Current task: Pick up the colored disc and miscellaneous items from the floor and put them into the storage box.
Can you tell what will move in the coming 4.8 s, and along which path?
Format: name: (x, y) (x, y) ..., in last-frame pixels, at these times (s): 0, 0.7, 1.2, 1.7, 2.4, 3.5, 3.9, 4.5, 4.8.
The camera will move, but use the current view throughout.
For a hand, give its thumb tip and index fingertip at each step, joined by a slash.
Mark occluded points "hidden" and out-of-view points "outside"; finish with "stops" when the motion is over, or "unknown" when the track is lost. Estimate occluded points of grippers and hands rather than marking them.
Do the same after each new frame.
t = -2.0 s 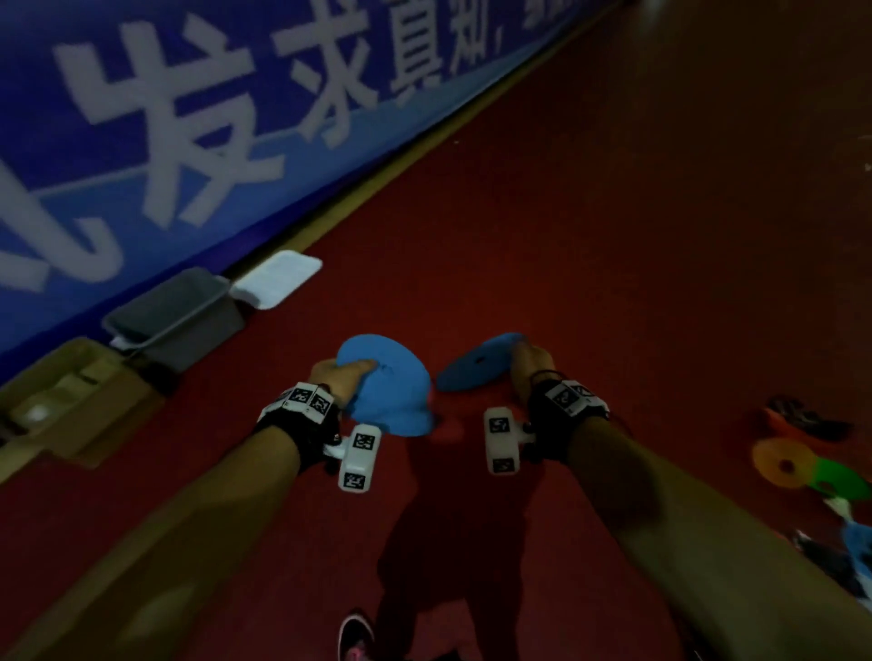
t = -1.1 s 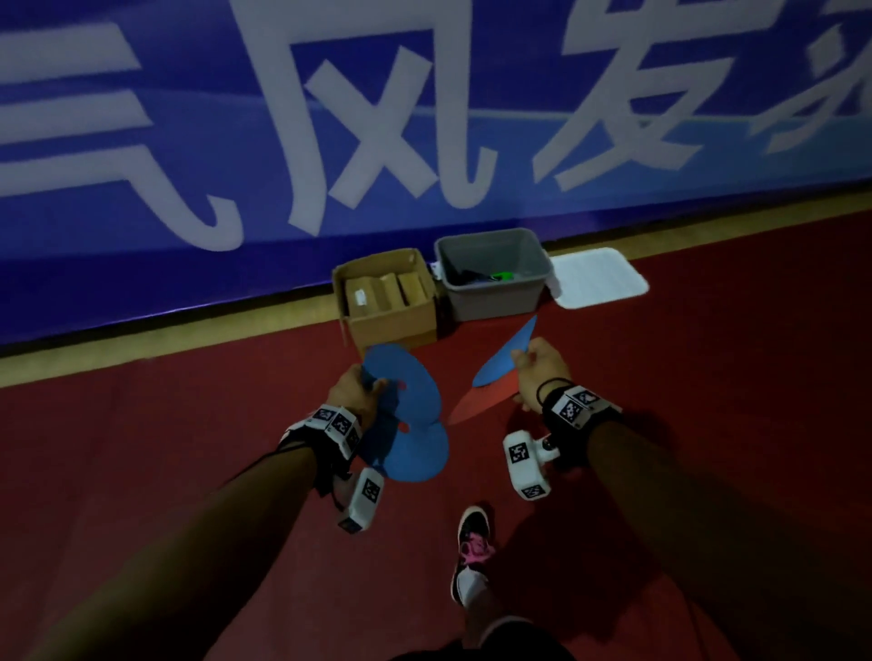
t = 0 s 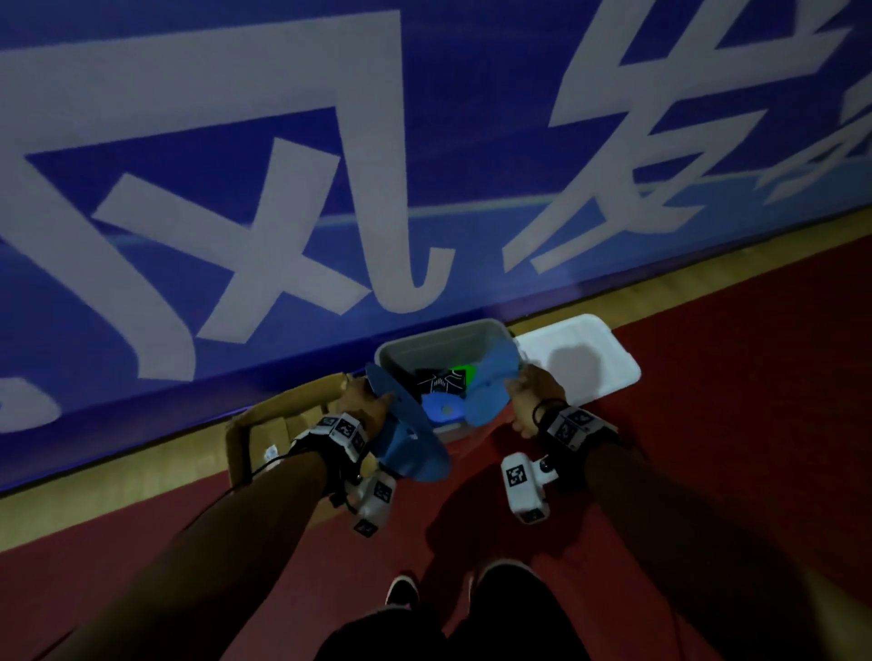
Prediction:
bunch of flat blue discs: (406, 429) (449, 354) (449, 354) hidden hidden hidden hidden hidden hidden
flat blue disc paired with a red disc: (492, 382) (433, 376) stops
left hand: (393, 391)/(381, 388) (411, 315)/(405, 319) (497, 370)/(501, 375) outside unknown
right hand: (508, 380)/(507, 386) (502, 306)/(507, 307) (528, 408)/(532, 416) outside unknown

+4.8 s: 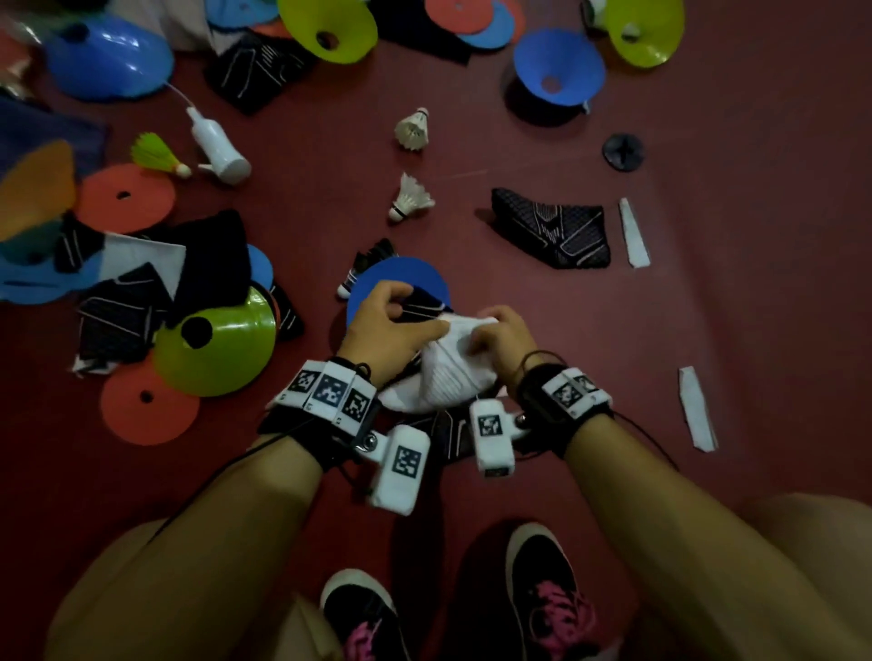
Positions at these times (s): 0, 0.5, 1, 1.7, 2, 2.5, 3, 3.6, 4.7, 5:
white knit support sleeve: (444, 365) (307, 292) (367, 296) (361, 291) (384, 270) (122, 263) hidden hidden hidden hidden
black patterned support sleeve: (421, 305) (425, 341) (468, 268) hidden hidden hidden hidden hidden hidden hidden
black patterned support sleeve: (448, 433) (448, 433) (448, 433) (398, 394) (438, 331) (331, 247) hidden hidden hidden hidden
left hand: (449, 322)/(420, 290) (310, 283)/(289, 269) (362, 256)/(360, 262) (348, 253)/(346, 257) (376, 223)/(374, 227) outside unknown
right hand: (460, 342)/(467, 320) (420, 386)/(456, 342) (467, 285)/(468, 287) (390, 409)/(401, 415) (434, 307)/(434, 315) (278, 126)/(243, 90) unknown

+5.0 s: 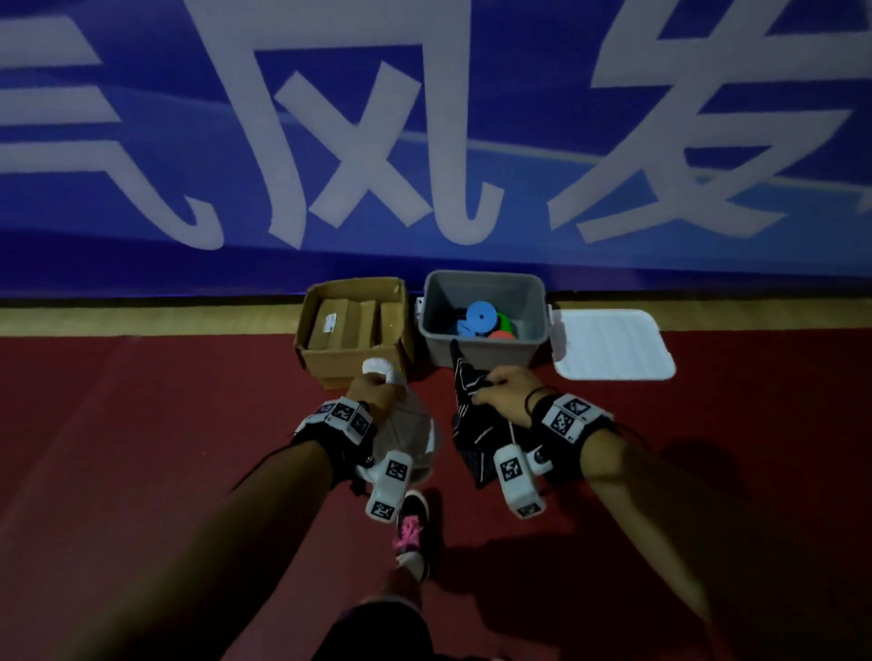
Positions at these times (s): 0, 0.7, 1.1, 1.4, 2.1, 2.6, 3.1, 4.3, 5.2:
white knit support sleeve: (405, 423) (458, 244) (479, 196) hidden hidden hidden hidden hidden hidden
black patterned support sleeve: (478, 423) (508, 254) (518, 211) hidden hidden hidden hidden hidden hidden
left hand: (404, 393)/(407, 394) (456, 226)/(452, 227) (469, 183)/(469, 179) (408, 200)/(411, 198) outside unknown
right hand: (471, 397)/(483, 396) (503, 233)/(516, 228) (505, 190)/(506, 195) (455, 192)/(454, 197) outside unknown

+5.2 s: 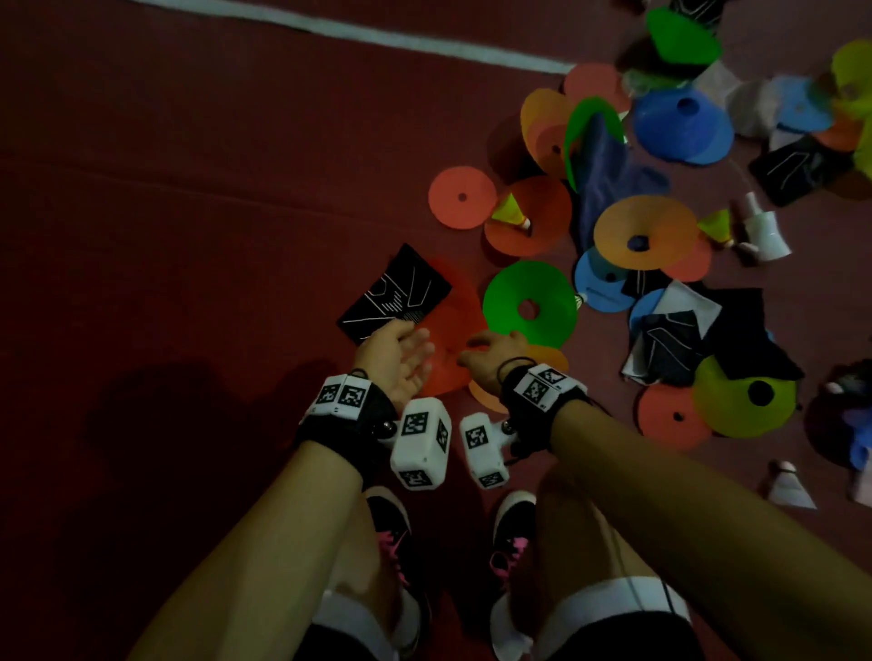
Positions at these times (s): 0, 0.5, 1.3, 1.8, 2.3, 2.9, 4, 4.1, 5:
red saucer cone: (450, 320) (451, 308) (468, 255) (469, 263) (473, 262) (479, 272) hidden hidden hidden
orange saucer cone: (525, 373) (525, 373) (525, 373) (488, 365) (522, 324) (597, 295) hidden hidden hidden
green saucer cone: (530, 305) (530, 305) (523, 308) (554, 296) (559, 285) hidden hidden hidden hidden
left hand: (415, 324)/(422, 324) (430, 259)/(431, 260) (425, 284)/(404, 224) (428, 295)/(428, 243) (439, 295)/(434, 244) (448, 301)/(441, 238) unknown
right hand: (455, 355)/(464, 342) (482, 315)/(490, 323) (512, 289)/(511, 296) (515, 331)/(518, 334) (554, 350)/(561, 348) (631, 302)/(654, 307) unknown

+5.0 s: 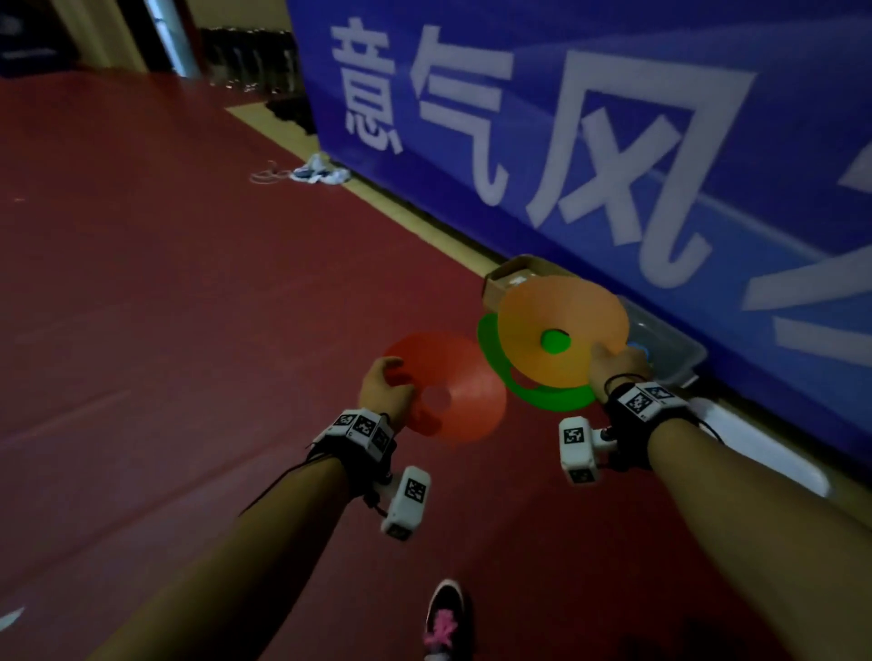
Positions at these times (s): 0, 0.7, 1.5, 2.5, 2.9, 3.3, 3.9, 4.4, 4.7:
red saucer cone: (444, 388) (627, 253) (653, 227) hidden hidden hidden hidden hidden hidden
orange saucer cone: (561, 331) (714, 261) (707, 218) hidden hidden hidden hidden hidden hidden
green saucer cone: (531, 377) (679, 275) (691, 233) hidden hidden hidden hidden hidden hidden
left hand: (412, 392)/(405, 361) (609, 245)/(605, 237) (649, 213)/(643, 220) (483, 227)/(462, 229) (362, 367)/(334, 379) outside unknown
right hand: (599, 343)/(605, 363) (745, 263)/(744, 272) (728, 205)/(732, 214) (494, 203)/(487, 209) (362, 316)/(351, 322) outside unknown

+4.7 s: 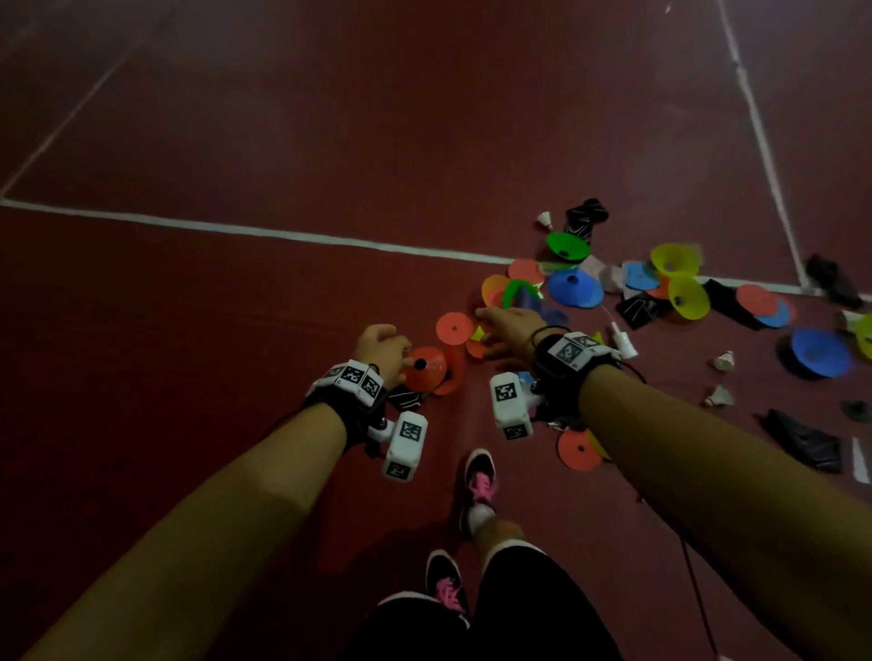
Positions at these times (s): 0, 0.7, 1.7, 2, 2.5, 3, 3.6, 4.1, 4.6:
red saucer cone: (425, 368) (425, 368) (415, 341) (419, 325) (400, 324) (405, 317) (439, 330) (451, 335) (419, 291)
black patterned support sleeve: (406, 399) (406, 399) (406, 399) (406, 399) (414, 388) (427, 364) (451, 382) (455, 377) (459, 315)
flat red disc: (448, 379) (448, 379) (448, 379) (448, 379) (448, 379) (448, 379) (448, 379) (444, 383) (434, 328)
left hand: (405, 340)/(399, 326) (400, 323)/(397, 318) (401, 308)/(394, 300) (407, 310)/(394, 299) (385, 312)/(389, 307) (390, 307)/(394, 303) (425, 315)/(430, 311) (439, 319)/(444, 313) (399, 282)/(400, 269)
right hand: (475, 307)/(480, 321) (433, 336)/(440, 344) (427, 333)/(425, 332) (421, 328)/(419, 325) (418, 368)/(432, 353) (437, 351)/(446, 346) (464, 374)/(475, 373) (464, 365)/(472, 366) (460, 310)/(471, 313)

